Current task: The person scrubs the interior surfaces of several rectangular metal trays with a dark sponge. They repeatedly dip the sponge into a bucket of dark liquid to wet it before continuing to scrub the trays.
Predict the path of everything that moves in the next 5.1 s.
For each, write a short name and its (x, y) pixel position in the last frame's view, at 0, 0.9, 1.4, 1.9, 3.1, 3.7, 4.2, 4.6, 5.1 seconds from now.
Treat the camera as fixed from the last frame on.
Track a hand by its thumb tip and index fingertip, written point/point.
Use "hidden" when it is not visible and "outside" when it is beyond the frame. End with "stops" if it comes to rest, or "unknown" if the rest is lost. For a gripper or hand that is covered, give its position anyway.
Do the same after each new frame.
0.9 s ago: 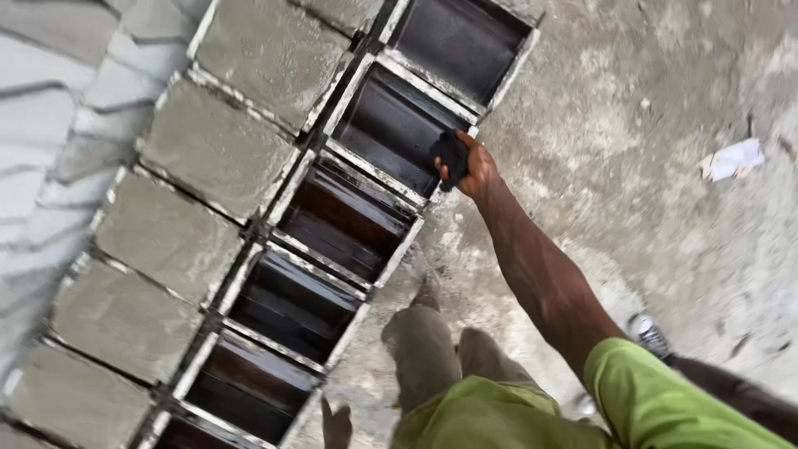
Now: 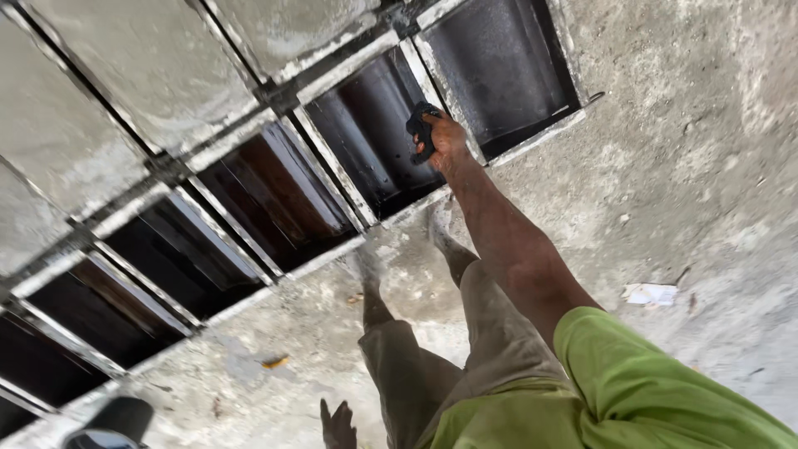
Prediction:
dark sponge: (421, 130) (448, 139) (526, 48) (574, 69) (524, 15) (487, 36) (449, 34) (489, 126) (535, 15)
left hand: (359, 427)/(353, 395) (421, 401)/(415, 386) (426, 339)/(401, 334) (396, 225)/(375, 220) (382, 208)/(361, 219) stops
right hand: (423, 124)/(427, 121) (454, 134)/(448, 126) (533, 34)/(529, 30) (572, 53)/(569, 55) (526, 41)/(512, 27) (492, 74)/(472, 44) (459, 56)/(435, 42) (505, 136)/(494, 143) (524, 22)/(532, 3)

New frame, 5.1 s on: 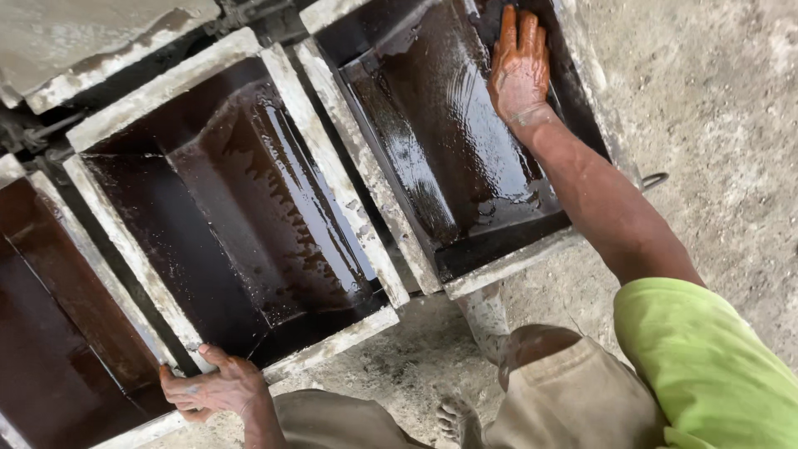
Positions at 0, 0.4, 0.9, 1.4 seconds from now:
dark sponge: (519, 31) (528, 69) (541, 118) (541, 112)
right hand: (500, 45)/(512, 8) (495, 17)/outside (535, 150)/(539, 117) (534, 148)/(534, 116)

